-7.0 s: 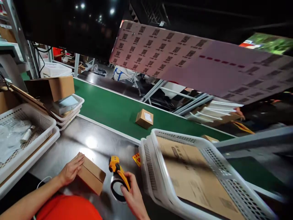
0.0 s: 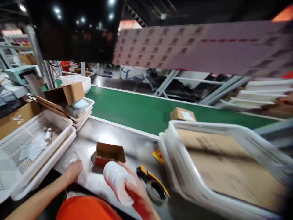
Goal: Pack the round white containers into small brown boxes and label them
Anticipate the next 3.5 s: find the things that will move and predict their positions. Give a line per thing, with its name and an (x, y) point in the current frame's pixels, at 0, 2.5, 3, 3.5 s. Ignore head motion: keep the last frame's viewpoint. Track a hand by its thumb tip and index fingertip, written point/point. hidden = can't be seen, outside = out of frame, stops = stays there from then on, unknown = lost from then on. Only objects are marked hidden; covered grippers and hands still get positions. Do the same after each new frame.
stack of round white containers: (119, 182) (91, 173) (90, 184) (91, 182)
clear bubble wrap bag: (85, 174) (81, 169) (87, 180) (92, 177)
left hand: (77, 179)/(83, 169) (89, 166)/(88, 165) (88, 176)/(83, 175) (83, 177)/(82, 174)
right hand: (128, 188)/(121, 169) (93, 168)/(92, 161) (95, 175)/(92, 173) (100, 174)/(97, 174)

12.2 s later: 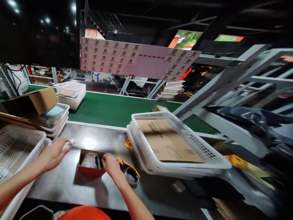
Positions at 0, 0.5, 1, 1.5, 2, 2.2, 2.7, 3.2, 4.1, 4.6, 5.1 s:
small brown cardboard box: (92, 164) (99, 161) (95, 160) (96, 162) (93, 166) (94, 163) (94, 164) (94, 167) (91, 166) (93, 166) (93, 164)
clear bubble wrap bag: (89, 161) (91, 162) (92, 163) (94, 164) (92, 163) (91, 163) (89, 163) (94, 165) (87, 167) (92, 167) (94, 164)
small white bottle: (68, 145) (97, 156) hidden hidden hidden hidden hidden hidden hidden hidden hidden
left hand: (66, 146)/(67, 142) (97, 157)/(98, 155) (99, 164)/(100, 166) (92, 155)/(92, 156) (101, 181)/(98, 167) (101, 179)/(97, 169) (86, 165)/(87, 166) (81, 166)/(80, 162) (81, 165)/(84, 156) (84, 166)/(86, 169) unknown
right hand: (104, 158)/(103, 159) (85, 172)/(87, 169) unknown

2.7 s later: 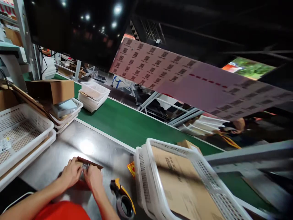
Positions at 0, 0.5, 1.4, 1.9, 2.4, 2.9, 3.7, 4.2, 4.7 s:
small brown cardboard box: (88, 172) (88, 175) (85, 173) (87, 174) (87, 171) (82, 174) (85, 181) (82, 180) (82, 183)
yellow and black tape dispenser: (123, 199) (123, 199) (123, 199) (123, 199) (123, 199) (123, 199) (108, 186) (90, 181) (90, 184)
clear bubble wrap bag: (84, 169) (88, 173) (80, 172) (86, 174) (89, 171) hidden hidden hidden hidden
left hand: (81, 169)/(80, 170) (75, 167)/(76, 163) (75, 167)/(81, 159) (78, 169)/(79, 173) unknown
right hand: (89, 169)/(88, 169) (104, 171)/(101, 174) (89, 170)/(87, 171) (87, 177)/(86, 181) (91, 186)/(91, 179) (88, 178)/(91, 165) (113, 195)/(112, 179) (100, 197)/(93, 179) (96, 199)/(90, 181)

